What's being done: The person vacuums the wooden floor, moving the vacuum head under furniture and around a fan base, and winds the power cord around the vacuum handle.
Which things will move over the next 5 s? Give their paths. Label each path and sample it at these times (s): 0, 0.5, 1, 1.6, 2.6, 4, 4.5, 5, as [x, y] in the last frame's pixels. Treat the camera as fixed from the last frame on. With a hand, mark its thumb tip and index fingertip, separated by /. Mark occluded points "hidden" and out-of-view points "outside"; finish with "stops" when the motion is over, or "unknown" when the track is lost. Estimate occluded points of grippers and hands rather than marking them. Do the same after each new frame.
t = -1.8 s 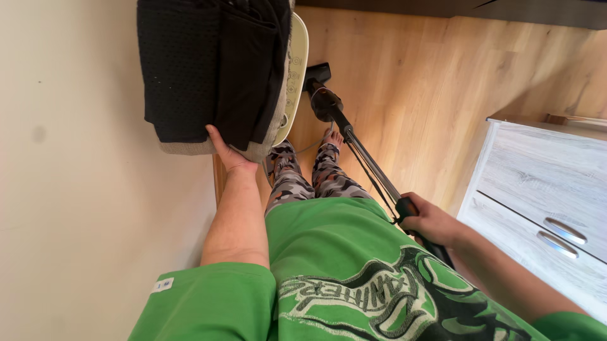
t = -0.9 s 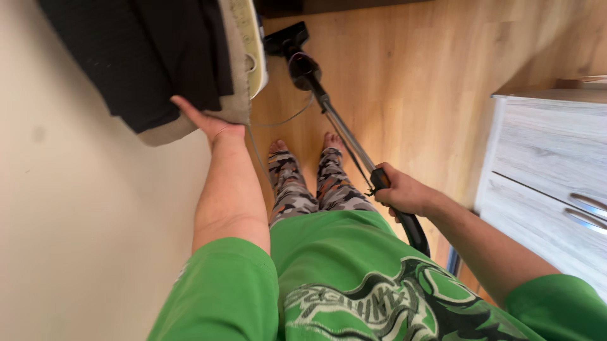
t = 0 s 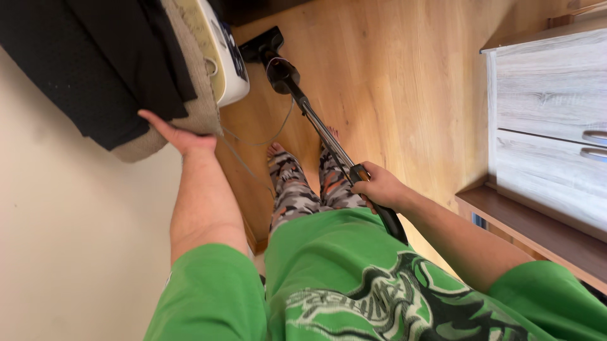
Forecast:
black stick vacuum cleaner: [302, 101] [352, 121] [378, 110] [434, 134] [499, 17] outside outside outside
grey vacuum power cord: [270, 140] hidden hidden [385, 113] [451, 37] outside outside outside
stack of folded black and beige clothes: [109, 71] [78, 23] [78, 23] [78, 23] [78, 23] hidden hidden hidden
left hand: [141, 115]/[165, 104] [253, 170]/[244, 174] [281, 152]/[273, 151] [355, 124]/[342, 119] outside outside outside outside
right hand: [354, 190]/[354, 178] [396, 217]/[394, 203] [411, 199]/[415, 186] [466, 234]/[463, 232] [533, 122]/[525, 117] outside outside outside

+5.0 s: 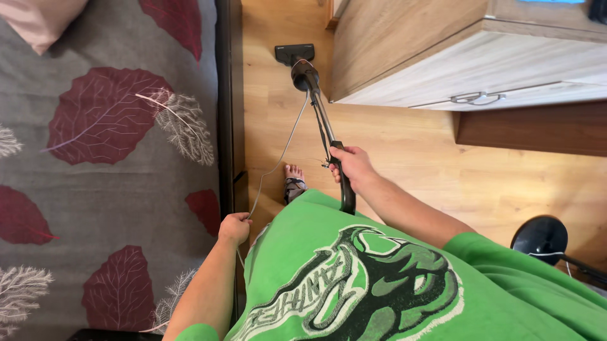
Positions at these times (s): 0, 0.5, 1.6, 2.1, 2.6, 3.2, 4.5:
black stick vacuum cleaner: [315, 97] [340, 88] [358, 204] [412, 193] [471, 189] [550, 199] [513, 227]
grey vacuum power cord: [275, 169] [276, 156] [267, 199] [330, 197] [398, 200] [437, 198] [419, 214]
left hand: [245, 220]/[248, 213] [247, 222]/[248, 213] [243, 217]/[250, 218] [273, 208]/[276, 207] [372, 218]/[368, 218] [387, 213]/[383, 214] [399, 216]/[396, 217]
right hand: [332, 148]/[333, 154] [347, 128]/[352, 131] [370, 282]/[375, 276] [415, 258]/[413, 254] [484, 249]/[484, 244] [564, 257]/[558, 254] [551, 305]/[550, 302]

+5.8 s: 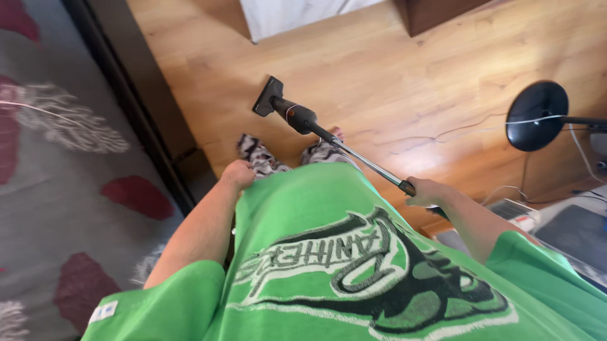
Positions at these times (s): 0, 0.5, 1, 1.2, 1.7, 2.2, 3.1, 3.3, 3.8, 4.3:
black stick vacuum cleaner: [328, 135] [210, 91] [158, 48] [178, 76] [330, 128] [327, 100] [470, 45] [476, 8] outside outside
grey vacuum power cord: [427, 138] [202, 166] [189, 139] [185, 130] [226, 109] [267, 96] outside outside outside outside
left hand: [252, 175]/[253, 172] [199, 192]/[205, 192] [196, 191]/[203, 186] [193, 173]/[181, 158] [294, 109]/[296, 129] [326, 101]/[320, 103] [466, 27]/[465, 26] outside outside outside
right hand: [408, 204]/[409, 192] [260, 141]/[272, 149] [197, 94]/[207, 101] [215, 127]/[224, 134] [345, 156]/[346, 161] [325, 124]/[321, 131] [472, 44]/[470, 62] [466, 21]/[476, 38] outside outside

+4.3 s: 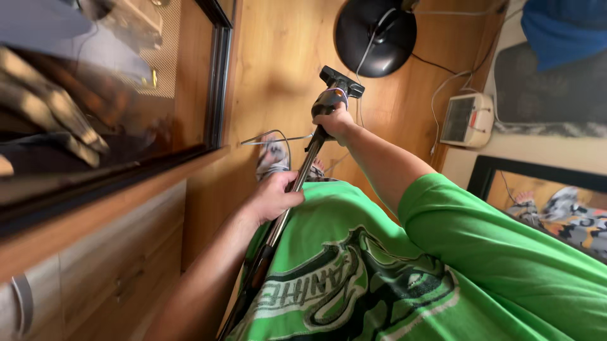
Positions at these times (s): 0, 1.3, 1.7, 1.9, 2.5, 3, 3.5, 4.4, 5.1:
black stick vacuum cleaner: [316, 142] [295, 5] [295, 11] [294, 9] [291, 2] [293, 7] outside [248, 35] outside
grey vacuum power cord: [270, 135] [351, 32] [341, 26] [351, 20] [355, 5] [340, 14] outside [262, 43] [423, 334]
left hand: [301, 198]/[308, 191] [298, 30]/[299, 32] [299, 36]/[300, 37] [297, 34]/[298, 35] [294, 28]/[295, 30] [298, 30]/[299, 31] outside [262, 40]/[267, 54] outside
right hand: [314, 118]/[333, 101] [343, 32]/[351, 34] [340, 18]/[343, 29] [345, 16]/[351, 26] [347, 2]/[346, 10] [333, 11]/[333, 21] outside [262, 55]/[260, 66] [415, 294]/[412, 303]

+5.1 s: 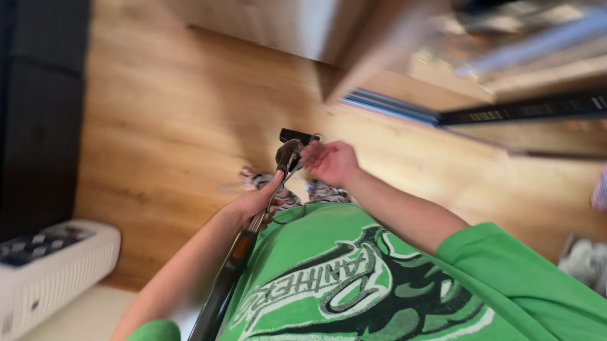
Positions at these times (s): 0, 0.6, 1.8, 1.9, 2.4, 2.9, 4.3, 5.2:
black stick vacuum cleaner: [281, 175] [50, 195] outside outside outside outside outside outside
grey vacuum power cord: [296, 163] [190, 172] outside outside outside outside outside outside
left hand: [282, 179]/[279, 203] [82, 195]/[77, 205] outside outside outside outside outside outside
right hand: [328, 145]/[319, 145] [272, 118]/[269, 116] outside outside outside outside outside outside

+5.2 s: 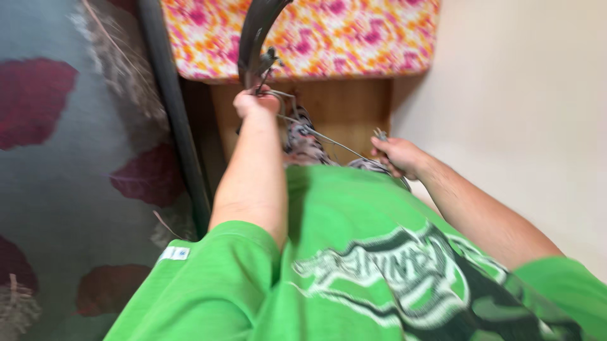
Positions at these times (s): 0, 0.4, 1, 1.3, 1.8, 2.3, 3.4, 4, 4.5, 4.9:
black stick vacuum cleaner: [253, 76] [234, 14] outside [236, 2] [236, 2] [236, 2] [236, 2] [236, 2] [236, 2] [238, 34]
grey vacuum power cord: [330, 140] [312, 86] [328, 90] [338, 87] [368, 45] [375, 55] [370, 48] [380, 36] [358, 45] [358, 45]
left hand: [248, 89]/[251, 84] [237, 32]/[238, 21] outside/[249, 12] outside outside outside outside outside [302, 25]/[305, 27] [228, 38]/[236, 36]
right hand: [373, 140]/[375, 154] [356, 82]/[358, 97] [371, 29]/[365, 35] outside outside outside outside outside [415, 10]/[413, 15] [380, 10]/[378, 14]

